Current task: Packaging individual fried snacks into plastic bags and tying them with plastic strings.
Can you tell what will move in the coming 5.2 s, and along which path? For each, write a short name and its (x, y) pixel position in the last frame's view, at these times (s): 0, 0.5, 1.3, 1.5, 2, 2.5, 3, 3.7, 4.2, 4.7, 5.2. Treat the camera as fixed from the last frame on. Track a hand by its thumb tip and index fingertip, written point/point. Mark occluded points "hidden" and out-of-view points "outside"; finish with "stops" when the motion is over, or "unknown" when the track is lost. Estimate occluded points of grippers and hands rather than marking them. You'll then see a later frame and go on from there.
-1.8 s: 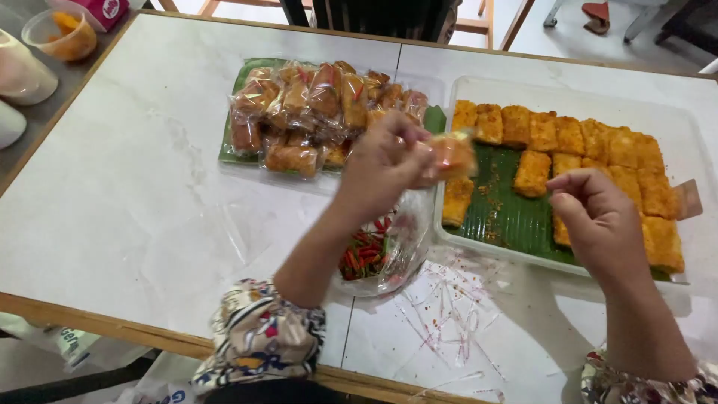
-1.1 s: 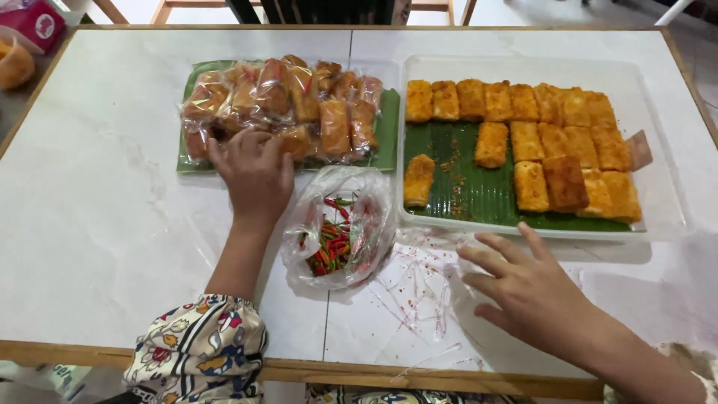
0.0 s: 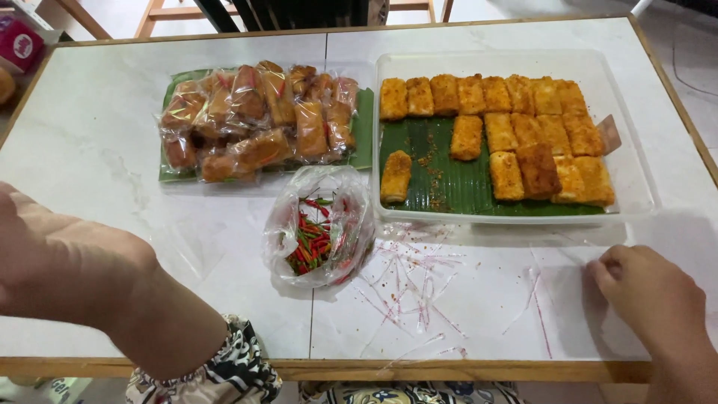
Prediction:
breaded fried snack: (467, 137) (467, 137) (467, 137) (467, 137) (467, 137) (451, 137) (467, 134) (454, 146) (454, 142) (462, 144) (462, 145)
small clear plastic bag: (578, 297) (533, 239) (458, 207) (447, 210) (391, 130) (395, 147) (390, 97) (428, 94) (434, 100) stops
left hand: (4, 193)/outside (469, 273)/(457, 173) (421, 200)/(410, 196) (402, 210)/(412, 174) (381, 159)/(373, 158) (399, 164)/(390, 131) (388, 120)/(384, 110) (421, 120)/(414, 114) (448, 129)/(430, 113) (429, 124)/(422, 126) (428, 122)/(416, 128)
right hand: (595, 264)/(603, 275) (506, 259)/(518, 201) (493, 233)/(510, 175) (490, 199)/(478, 172) (484, 126)/(502, 135) (451, 147)/(467, 133) (473, 148)/(478, 127) (471, 153)/(489, 112) (472, 147)/(487, 112) (483, 149)/(499, 106) (477, 152)/(500, 102)

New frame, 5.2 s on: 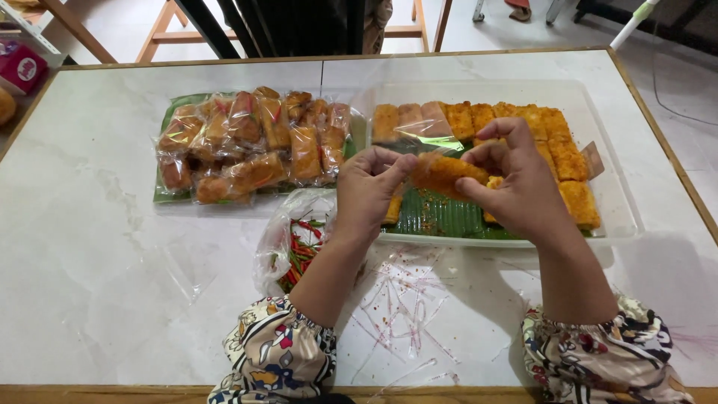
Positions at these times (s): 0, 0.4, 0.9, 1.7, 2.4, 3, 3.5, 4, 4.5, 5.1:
breaded fried snack: (448, 176) (443, 179) (446, 177) (451, 175) (442, 142) (426, 145) (434, 150) (445, 151) (450, 169) (359, 141)
small clear plastic bag: (417, 132) (417, 134) (424, 138) (433, 140) (436, 128) (419, 135) (430, 148) (445, 160) (455, 179) (392, 120)
left hand: (414, 155)/(403, 160) (419, 159)/(407, 162) (431, 165)/(415, 160) (425, 160)/(419, 149) (458, 180)/(447, 166) (450, 176)/(441, 167) (451, 206)/(445, 185) (480, 233)/(466, 222) (429, 187)/(425, 165) (378, 163)/(371, 124)
right hand: (462, 183)/(482, 137) (457, 186)/(435, 150) (460, 185)/(469, 134) (468, 176)/(482, 123) (458, 151)/(482, 126) (436, 179)/(476, 118) (437, 180)/(457, 144) (433, 179)/(460, 138) (461, 187)/(468, 127) (508, 128)/(512, 138)

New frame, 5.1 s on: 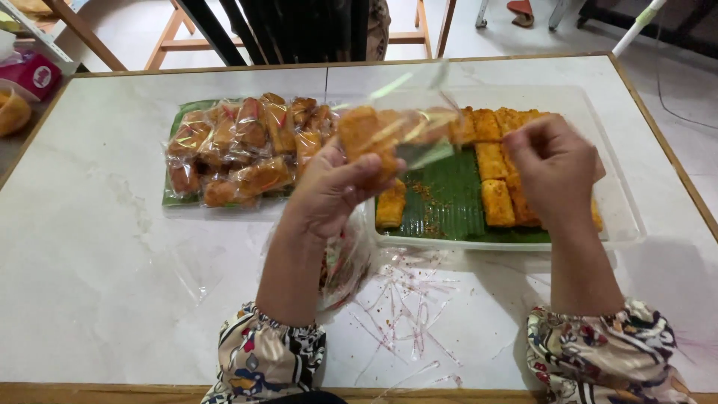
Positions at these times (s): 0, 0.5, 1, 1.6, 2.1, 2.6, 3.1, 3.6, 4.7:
breaded fried snack: (368, 146) (301, 134) (310, 131) (402, 159) (413, 166) (432, 183) (403, 161) (429, 195) (428, 232)
small clear plastic bag: (398, 126) (332, 103) (342, 98) (439, 149) (445, 151) (448, 167) (425, 149) (440, 186) (440, 219)
red chili pepper: hidden hidden (337, 227) (475, 140) (449, 187) hidden hidden hidden hidden
left hand: (384, 167)/(378, 129) (299, 139)/(303, 116) (311, 138)/(304, 106) (399, 158)/(405, 143) (406, 157)/(413, 143) (432, 178)/(441, 159) (422, 176)/(403, 142) (418, 167)/(435, 159) (439, 191)/(441, 182)
right hand: (511, 133)/(516, 143) (318, 240)/(325, 239) (344, 215)/(343, 220) (491, 117)/(495, 124) (458, 186)/(455, 176) (441, 172)/(443, 168) (484, 162)/(490, 174) (474, 172)/(477, 168) (449, 181)/(451, 187)

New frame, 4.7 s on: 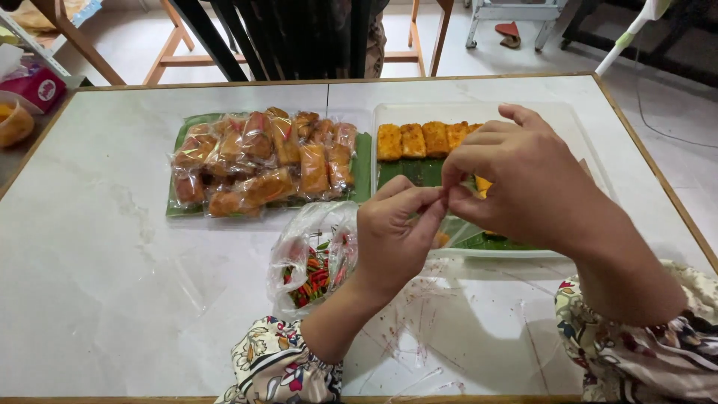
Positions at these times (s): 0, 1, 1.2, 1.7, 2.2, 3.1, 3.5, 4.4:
breaded fried snack: (435, 237) (424, 220) (418, 207) (429, 211) (465, 201) (460, 196) (462, 198) (461, 228)
small clear plastic bag: (447, 224) (433, 203) (429, 196) (431, 198) (465, 194) (460, 193) (462, 198) (461, 228)
red chili pepper: hidden hidden hidden hidden hidden hidden (457, 208) (451, 242)
left hand: (445, 199)/(447, 190) (407, 176)/(413, 169) (383, 168)/(389, 163) (371, 157)/(376, 152) (445, 191)/(462, 167) (421, 177)/(421, 189) (444, 200)/(446, 181) (443, 195)/(462, 221)
right hand: (455, 189)/(457, 195) (535, 132)/(533, 142) (715, 118)/outside (456, 184)/(453, 190) (506, 173)/(487, 162) (494, 209)/(503, 187) (496, 184)/(486, 165) (504, 231)/(492, 225)

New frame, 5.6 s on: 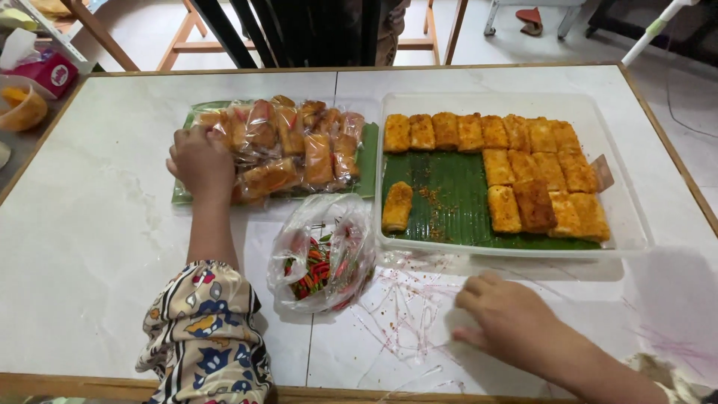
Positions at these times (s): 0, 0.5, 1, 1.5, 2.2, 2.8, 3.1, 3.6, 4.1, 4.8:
breaded fried snack: (397, 208) (397, 208) (397, 208) (397, 208) (397, 208) (397, 208) (397, 208) (375, 205) (408, 187) (449, 181)
small clear plastic bag: hidden (547, 318) (502, 257) (485, 221) (469, 229) (380, 176) (368, 157) (395, 137) (395, 124) (413, 137)
left hand: (208, 138)/(213, 129) (189, 124)/(179, 100) (516, 282)/(501, 242) (446, 211)/(458, 222) (443, 214)/(450, 223) (348, 163)/(340, 136) (314, 145)/(309, 141) (351, 153)/(343, 127) (369, 136)/(351, 147) (422, 166)/(404, 148)
right hand: (455, 335)/(461, 310) (547, 300)/(539, 306) (505, 245)/(503, 227) (528, 253)/(527, 254) (511, 264)/(501, 247) (572, 321)/(560, 294) (572, 225)/(579, 223) (386, 212)/(394, 202) (446, 193)/(446, 162) (459, 196)/(472, 128)

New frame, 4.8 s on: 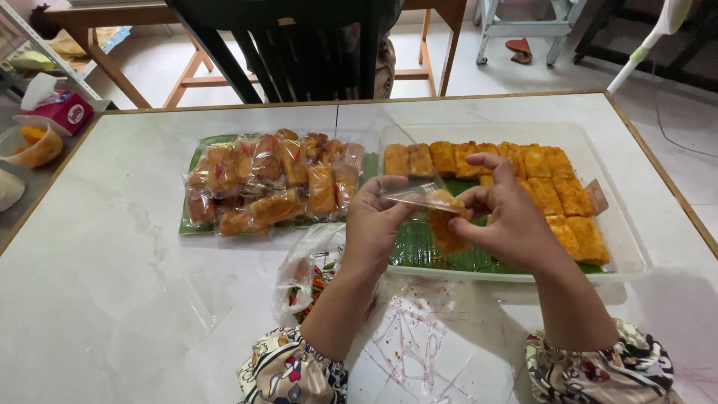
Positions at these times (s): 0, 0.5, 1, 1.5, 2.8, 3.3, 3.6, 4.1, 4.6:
breaded fried snack: (447, 221) (452, 223) (462, 230) (468, 219) (464, 232) (466, 233) (468, 230) (474, 229) (468, 227)
small clear plastic bag: (413, 166) (418, 175) (415, 177) (422, 176) (434, 180) (437, 179) (435, 176) (449, 174) (452, 179)
left hand: (422, 196)/(404, 179) (420, 205)/(397, 178) (441, 220)/(410, 180) (446, 222)/(421, 178) (456, 243)/(439, 198) (439, 213)/(424, 177) (446, 219)/(432, 181) (449, 223)/(435, 183) (460, 230)/(447, 189)
right hand: (459, 224)/(468, 160) (454, 227)/(461, 166) (465, 233)/(468, 154) (461, 227)/(473, 146) (466, 226)/(464, 155) (481, 219)/(478, 194) (485, 217)/(485, 193) (476, 217)/(472, 167) (465, 221)/(468, 150)

